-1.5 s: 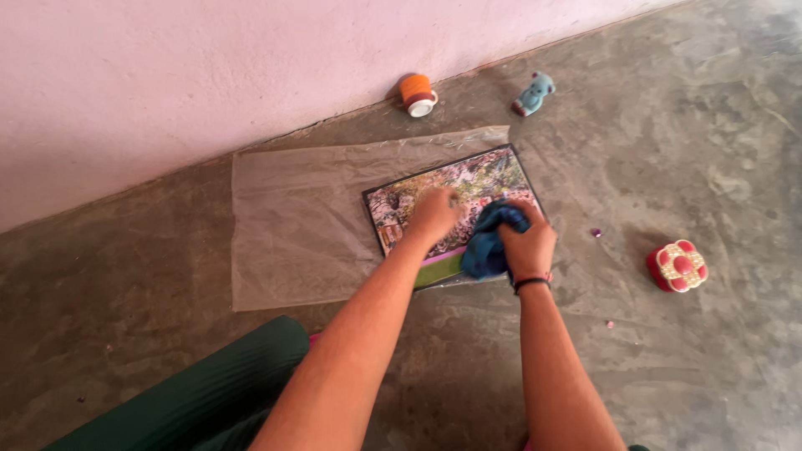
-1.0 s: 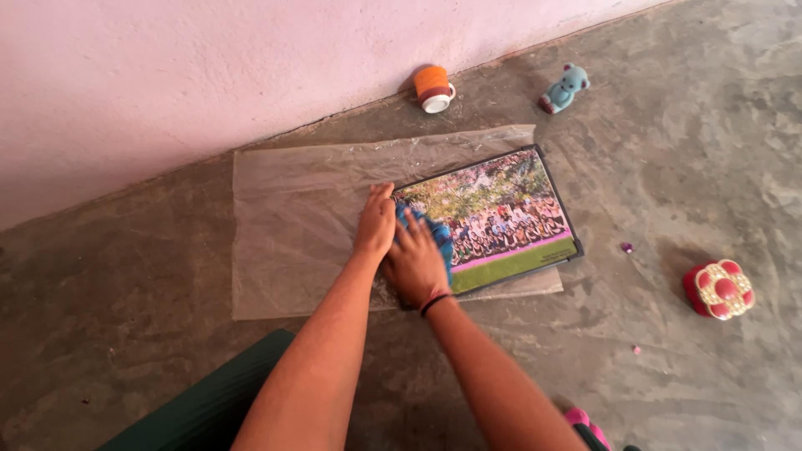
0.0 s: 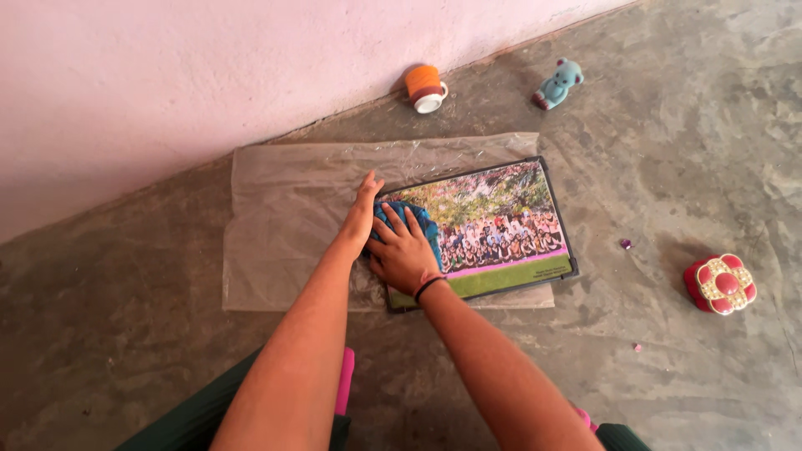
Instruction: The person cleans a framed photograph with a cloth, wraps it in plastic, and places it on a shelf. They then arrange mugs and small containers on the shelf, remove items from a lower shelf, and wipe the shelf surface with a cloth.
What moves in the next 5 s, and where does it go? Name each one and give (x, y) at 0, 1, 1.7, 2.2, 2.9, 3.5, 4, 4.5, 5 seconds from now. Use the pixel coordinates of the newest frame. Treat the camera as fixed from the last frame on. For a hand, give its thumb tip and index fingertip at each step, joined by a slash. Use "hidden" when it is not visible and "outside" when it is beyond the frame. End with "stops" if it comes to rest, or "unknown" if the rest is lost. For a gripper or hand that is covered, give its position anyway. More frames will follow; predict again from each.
framed group photograph: (474, 234) (487, 229) (474, 224) (474, 215) outside (683, 145) (669, 178) (674, 175) (676, 178)
blue cloth: (409, 231) (456, 249) (568, 180) (759, 327) stops
clear plastic bag: (332, 225) (332, 225) (332, 225) (332, 225) (332, 225) (372, 203) (343, 243) (332, 246) (350, 247)
left hand: (371, 184)/(375, 172) (412, 205)/(402, 176) (409, 206)/(384, 168) (384, 184)/(376, 191) outside (427, 265)/(415, 215) (523, 253)/(499, 210) (495, 267)/(461, 251) (480, 247)/(473, 248)
right hand: (373, 260)/(366, 239) (418, 259)/(416, 230) (563, 182)/(571, 157) (561, 187)/(572, 183) outside outside outside outside outside

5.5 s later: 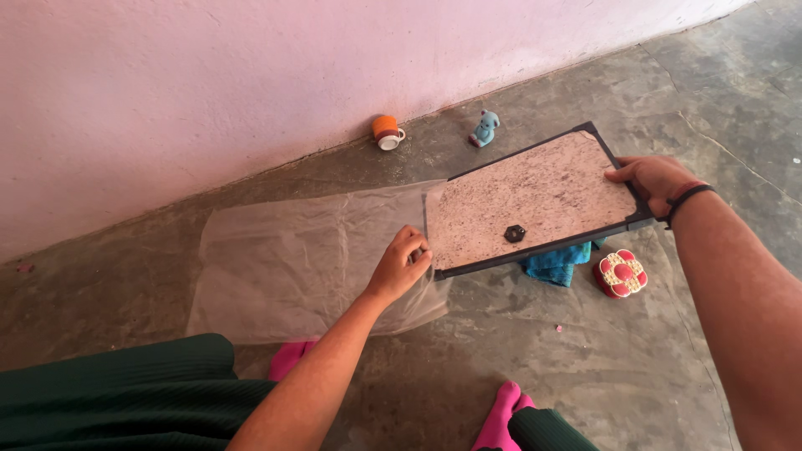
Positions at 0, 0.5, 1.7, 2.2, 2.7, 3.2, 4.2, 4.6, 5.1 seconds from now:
framed group photograph: (531, 203) (461, 209) (414, 205) (403, 184) (386, 116) (442, 84) (427, 107) (420, 95) (402, 124)
clear plastic bag: (320, 266) (358, 267) (458, 226) (463, 207) (451, 84) outside outside outside (396, 42)
left hand: (431, 256)/(425, 256) (477, 219)/(474, 213) (338, 231)/(322, 234) (363, 200)/(372, 203) (344, 41)/(363, 48) (370, 35)/(365, 28) (337, 8)/(351, 29) (345, 13)/(359, 45) (350, 73)/(335, 72)
right hand: (608, 174)/(602, 168) (537, 188)/(529, 173) (488, 242)/(483, 228) (532, 177)/(489, 181) (666, 12)/(653, 1) outside outside/(533, 3) (542, 2)/(532, 18) (489, 57)/(489, 74)

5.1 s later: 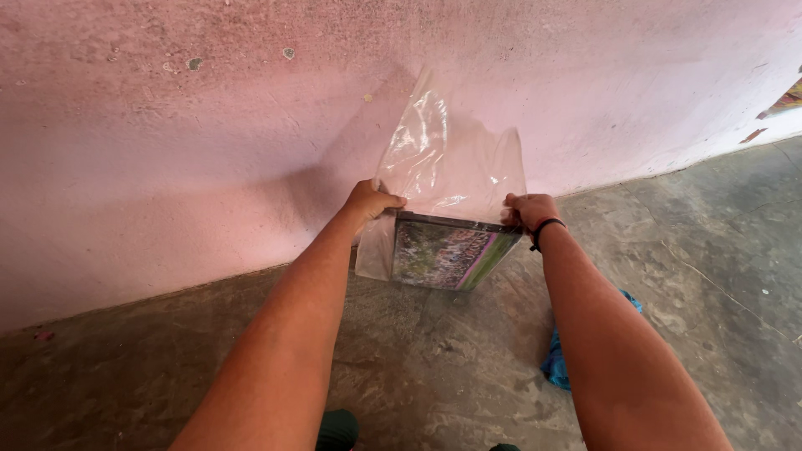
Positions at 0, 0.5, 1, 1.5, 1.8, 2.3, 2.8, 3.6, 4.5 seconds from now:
framed group photograph: (451, 253) (428, 257) (418, 301) (427, 300) (430, 314) stops
clear plastic bag: (445, 188) (408, 238) (411, 295) (405, 302) (413, 305) (425, 313) (427, 315) (434, 321) (439, 325)
left hand: (404, 203)/(390, 199) (367, 228)/(363, 234) (356, 294)/(351, 292) (433, 347)/(440, 318) (425, 335)/(439, 316) (381, 328)/(376, 302) (374, 320)/(373, 302) (414, 350)/(408, 321) (402, 388)/(407, 371)
right hand: (507, 199)/(507, 210) (477, 248)/(495, 251) (463, 327)/(472, 343) (451, 347)/(466, 357) (448, 339)/(454, 310) (434, 351)/(469, 312) (428, 342)/(431, 303) (416, 321)/(419, 304) (422, 348)/(408, 335)

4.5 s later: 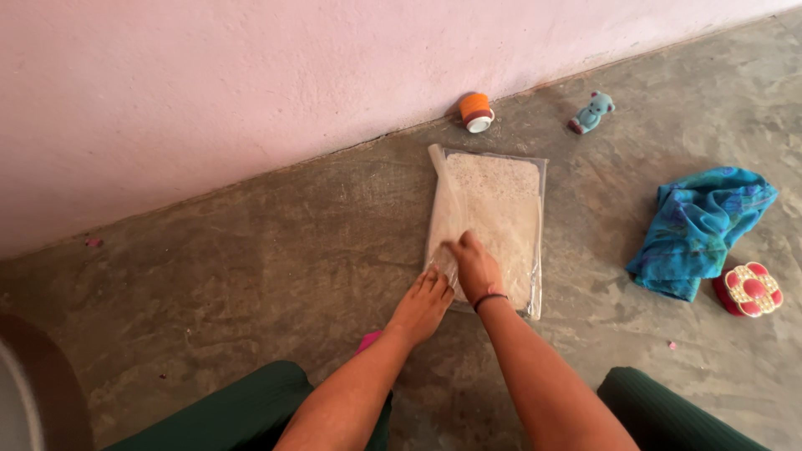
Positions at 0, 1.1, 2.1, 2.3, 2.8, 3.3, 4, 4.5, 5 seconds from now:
framed group photograph: (486, 231) (513, 197) (645, 12) outside (532, 72) outside hidden hidden hidden
clear plastic bag: (484, 232) (511, 195) (629, 30) (599, 7) (528, 85) (619, 18) hidden hidden hidden
left hand: (440, 299)/(446, 282) (438, 228)/(450, 199) outside outside outside/(387, 40) outside/(382, 2) unknown
right hand: (462, 257)/(446, 243) (454, 233)/(463, 214) outside outside outside/(669, 65) outside unknown

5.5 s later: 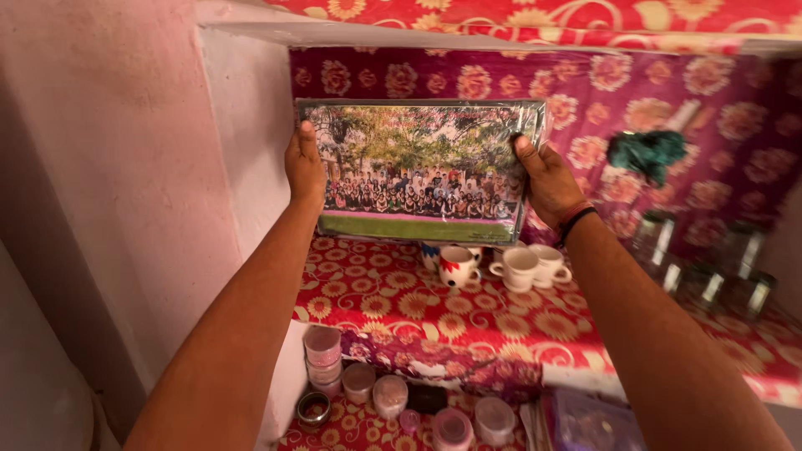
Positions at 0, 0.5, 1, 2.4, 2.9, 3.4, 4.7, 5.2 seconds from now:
framed group photograph: (420, 172) (401, 172) (400, 177) (390, 194) (387, 192) stops
clear plastic bag: (424, 172) (403, 171) (402, 177) (393, 194) (390, 192) stops
left hand: (308, 120)/(312, 119) (310, 138)/(324, 140) (315, 145)/(329, 155) (313, 156)/(324, 169) (336, 165)/(325, 137) (403, 184)/(405, 154) (426, 229)/(429, 235) (428, 265)/(440, 248)
right hand: (526, 136)/(516, 149) (483, 156)/(474, 159) (479, 164)/(474, 163) (464, 175)/(458, 181) (461, 168)/(458, 177) (456, 173)/(463, 193) (468, 240)/(455, 236) (452, 259)/(452, 236)

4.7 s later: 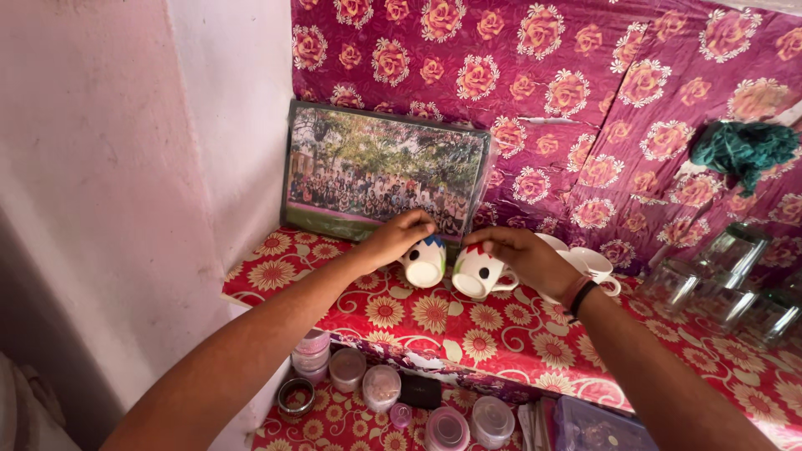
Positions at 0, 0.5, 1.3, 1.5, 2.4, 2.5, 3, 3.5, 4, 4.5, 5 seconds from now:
white mug with red and blue zigzag: (424, 261) (432, 268) (385, 254) (360, 247) (334, 241) (334, 241) (334, 241) (334, 241) (334, 241) (346, 241) (327, 235)
white mug with red and blue zigzag: (477, 271) (472, 269) (463, 267) (439, 265) (390, 251) stops
white mug with blue zigzag: (492, 242) (492, 242) (492, 242) (492, 242) (492, 242) (492, 242) (487, 241) (468, 183) (432, 191) (395, 211) (367, 197)
left hand: (432, 228)/(435, 234) (431, 273)/(448, 255) (388, 267)/(397, 233) (358, 266)/(381, 229) (329, 209)/(342, 174) (332, 205)/(342, 174) (391, 195)/(397, 178) (474, 214)/(464, 164) (423, 211)/(423, 169) (359, 255)/(370, 225) (343, 249)/(359, 216)
right hand: (483, 249)/(467, 242) (462, 269)/(462, 240) (460, 252)/(471, 238) (433, 273)/(439, 239) (463, 196)/(471, 190) (464, 196)/(474, 189) (493, 245)/(495, 232) (482, 191)/(485, 187) (427, 218)/(437, 157) (387, 218)/(408, 194) (364, 205)/(387, 184)

